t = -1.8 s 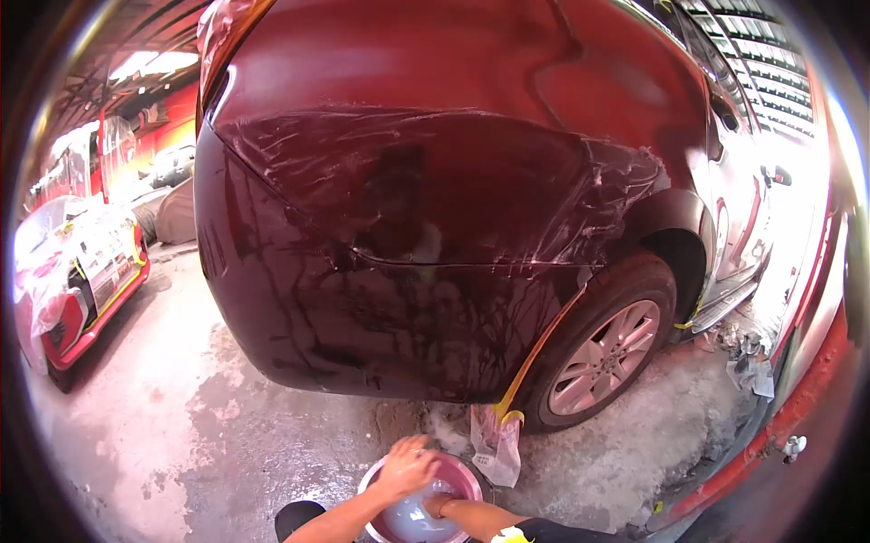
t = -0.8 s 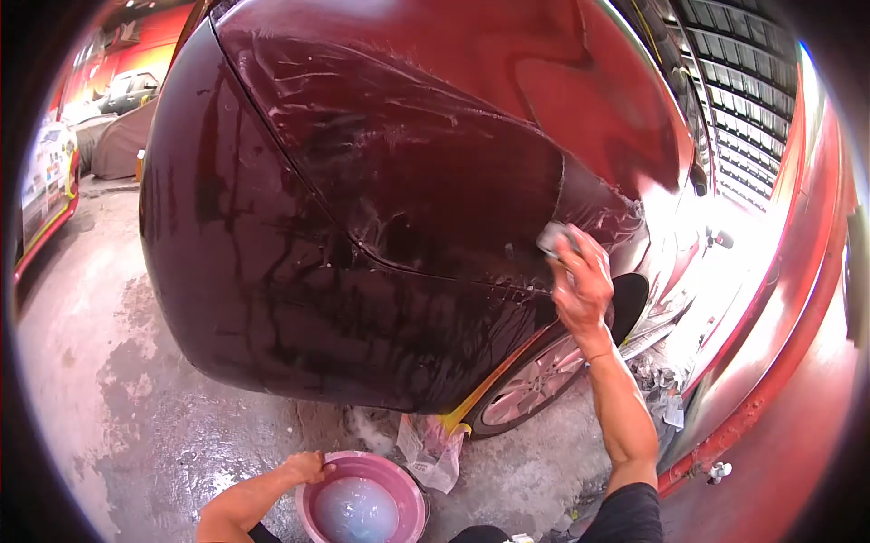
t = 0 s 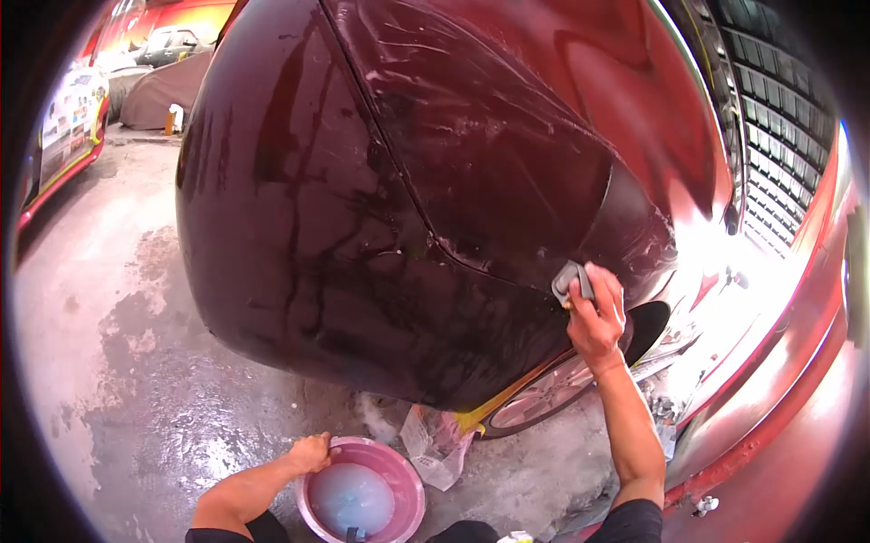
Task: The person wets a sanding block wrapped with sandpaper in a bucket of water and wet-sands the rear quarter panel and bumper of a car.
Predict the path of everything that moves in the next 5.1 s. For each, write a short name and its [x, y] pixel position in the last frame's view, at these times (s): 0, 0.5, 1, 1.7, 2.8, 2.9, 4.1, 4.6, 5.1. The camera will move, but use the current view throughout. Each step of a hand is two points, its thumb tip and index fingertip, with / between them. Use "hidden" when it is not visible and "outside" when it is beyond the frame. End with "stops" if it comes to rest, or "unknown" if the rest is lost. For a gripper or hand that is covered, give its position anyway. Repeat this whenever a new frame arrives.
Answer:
sanding block wrapped in gray sandpaper: [572, 284] [456, 240] [451, 238] [420, 109] [659, 206] [654, 200] [628, 188] [545, 123] [613, 182]
left hand: [341, 449]/[326, 441] [340, 450]/[325, 443] [324, 466]/[317, 443] [318, 465]/[316, 452] [327, 473]/[318, 445] stops
right hand: [561, 287]/[555, 277] [479, 274]/[459, 249] [438, 247]/[440, 211] [414, 153]/[406, 106] [652, 199]/[663, 210] [641, 192]/[651, 205] [596, 185]/[624, 189] [544, 128]/[579, 118] [593, 188]/[617, 183]

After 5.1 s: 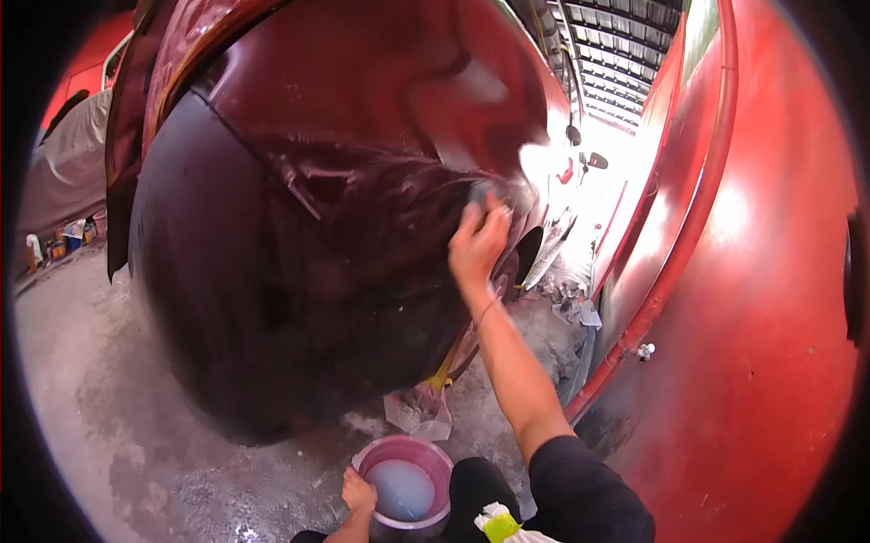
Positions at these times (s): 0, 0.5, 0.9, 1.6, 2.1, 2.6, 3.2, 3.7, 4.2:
sanding block wrapped in gray sandpaper: [484, 197] [464, 236] [452, 270] [458, 254] [506, 194] [512, 189] [402, 265] [380, 251] [375, 212]
right hand: [472, 207]/[487, 195] [446, 247]/[468, 237] [462, 260]/[480, 252] [455, 256]/[474, 246] [488, 205]/[503, 192] [492, 197]/[505, 191] [415, 273]/[419, 259] [410, 269]/[405, 262] [382, 227]/[367, 210]

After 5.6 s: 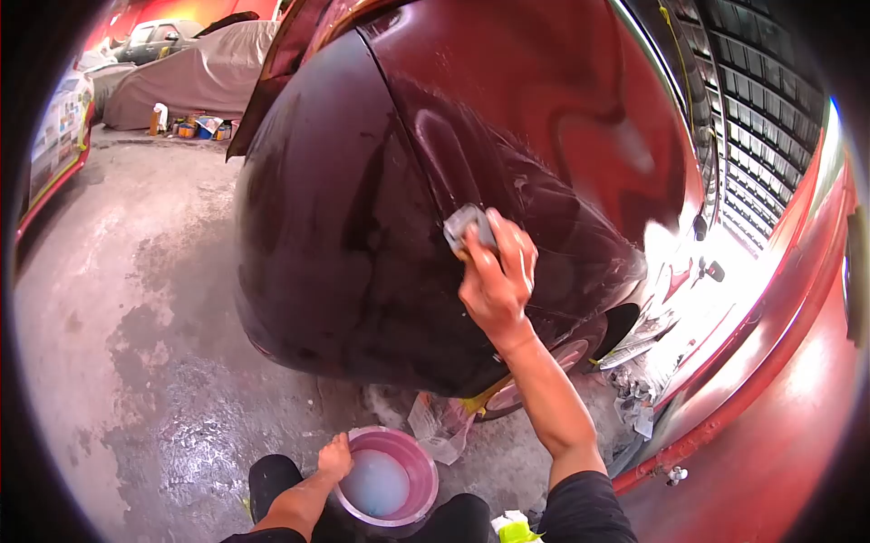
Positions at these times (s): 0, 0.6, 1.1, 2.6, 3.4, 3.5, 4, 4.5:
sanding block wrapped in gray sandpaper: [469, 229] [478, 271] [476, 270] [495, 294] [489, 246] [565, 257] [613, 230] [629, 292]
right hand: [486, 265]/[477, 245] [473, 285]/[478, 267] [465, 282]/[471, 262] [508, 313]/[513, 310] [509, 270]/[512, 263] [565, 272]/[574, 263] [603, 242]/[614, 235] [615, 286]/[620, 288]

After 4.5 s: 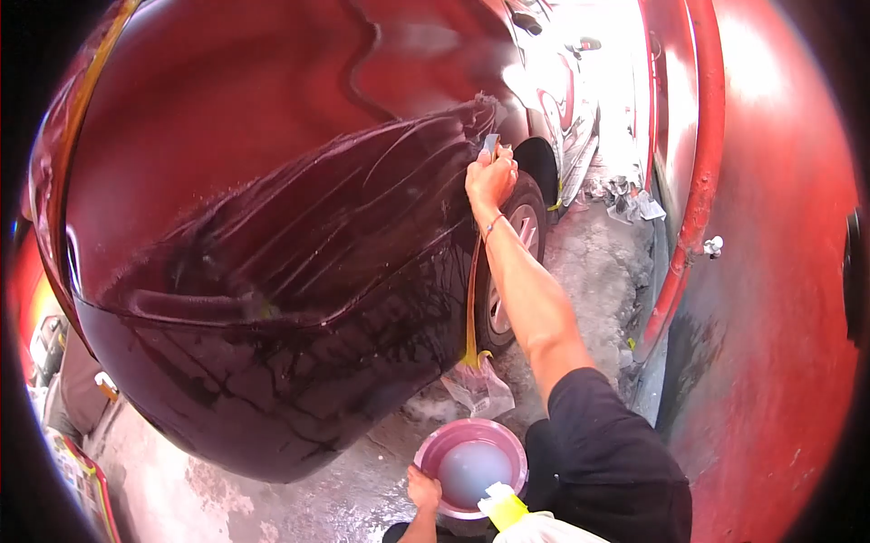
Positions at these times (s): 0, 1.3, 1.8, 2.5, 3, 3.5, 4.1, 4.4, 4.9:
sanding block wrapped in gray sandpaper: [492, 147] [441, 140] [489, 118] [460, 91] [445, 114] [449, 103] [471, 169] [488, 128] [474, 134]
right hand: [472, 157]/[481, 152] [442, 143]/[452, 130] [474, 132]/[485, 126] [462, 104]/[467, 102] [436, 129]/[447, 119] [448, 120]/[463, 110] [461, 177]/[479, 163] [475, 145]/[490, 140] [468, 139]/[485, 127]

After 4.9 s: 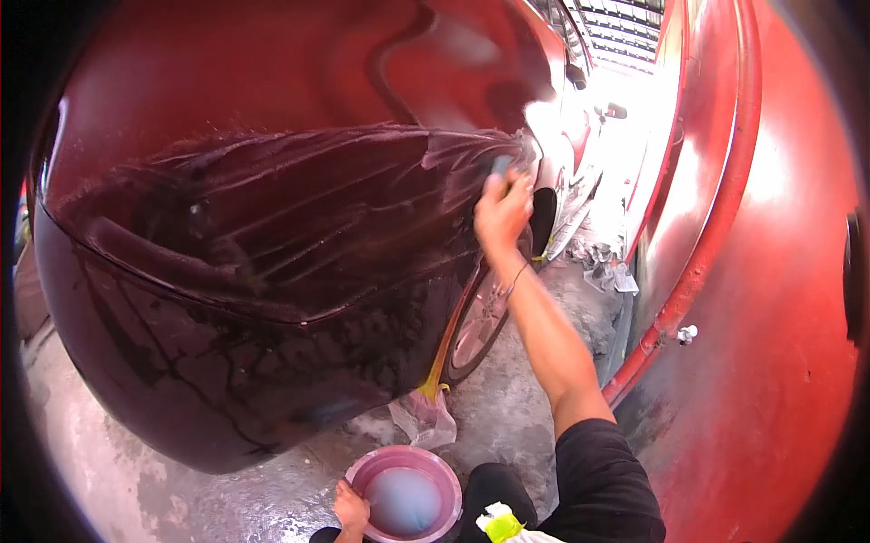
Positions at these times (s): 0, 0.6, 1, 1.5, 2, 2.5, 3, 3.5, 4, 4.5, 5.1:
sanding block wrapped in gray sandpaper: [506, 168] [492, 127] [458, 208] [482, 140] [469, 125] [429, 226] [502, 202] [467, 217] [473, 266] hidden hidden
left hand: [360, 497]/[346, 486] [361, 495]/[346, 486] [362, 501]/[346, 489] [360, 499]/[345, 487] [359, 496]/[346, 488] [360, 497]/[346, 488] [358, 496]/[346, 487] [358, 495]/[344, 485] [358, 492]/[343, 483] [377, 493]/[353, 474] [406, 470]/[385, 456]
right hand: [499, 172]/[518, 165] [480, 143]/[496, 136] [465, 195]/[483, 187] [464, 152]/[478, 145] [451, 142]/[466, 134] [425, 232]/[442, 217] [483, 213]/[497, 209] [464, 217]/[488, 203] [453, 301]/[468, 278] [415, 470]/[413, 456] [432, 449]/[430, 436]

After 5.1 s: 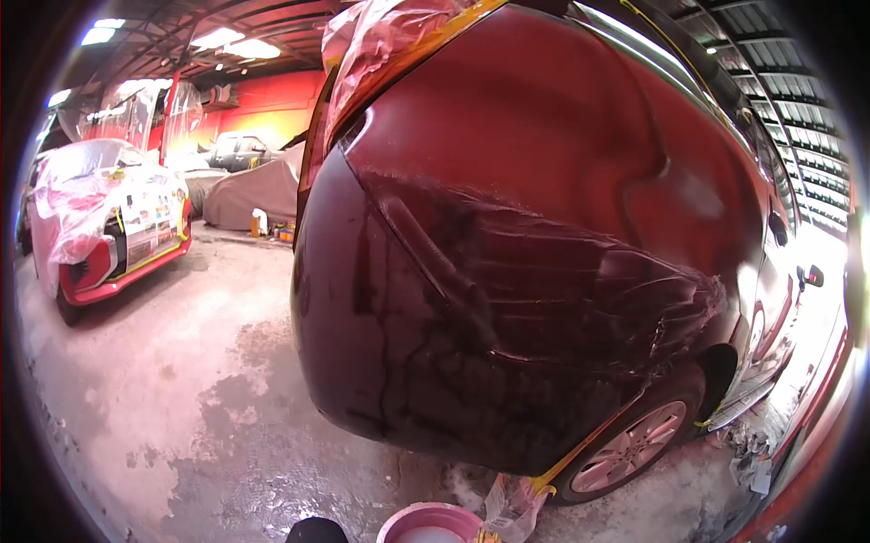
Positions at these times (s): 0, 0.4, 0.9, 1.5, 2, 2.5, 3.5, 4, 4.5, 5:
sanding block wrapped in gray sandpaper: hidden hidden hidden hidden [704, 298] [655, 68] [497, 21] [585, 12] [636, 44] [586, 30]
small wet blue cloth: hidden hidden hidden hidden [703, 225] outside outside outside outside [585, 5]
left hand: [461, 533]/[456, 513] [459, 516]/[455, 498] [480, 503]/[476, 489] [549, 460]/[538, 453] [721, 223]/[693, 225] outside outside outside outside [580, 1]/[576, 5]
right hand: [497, 534]/[506, 523] [486, 514]/[495, 502] [512, 487]/[517, 474] [574, 407]/[570, 391] [692, 264]/[671, 271] [640, 67]/[653, 68] [488, 28]/[511, 16] [573, 17]/[588, 11] [622, 47]/[639, 47] [570, 34]/[589, 29]

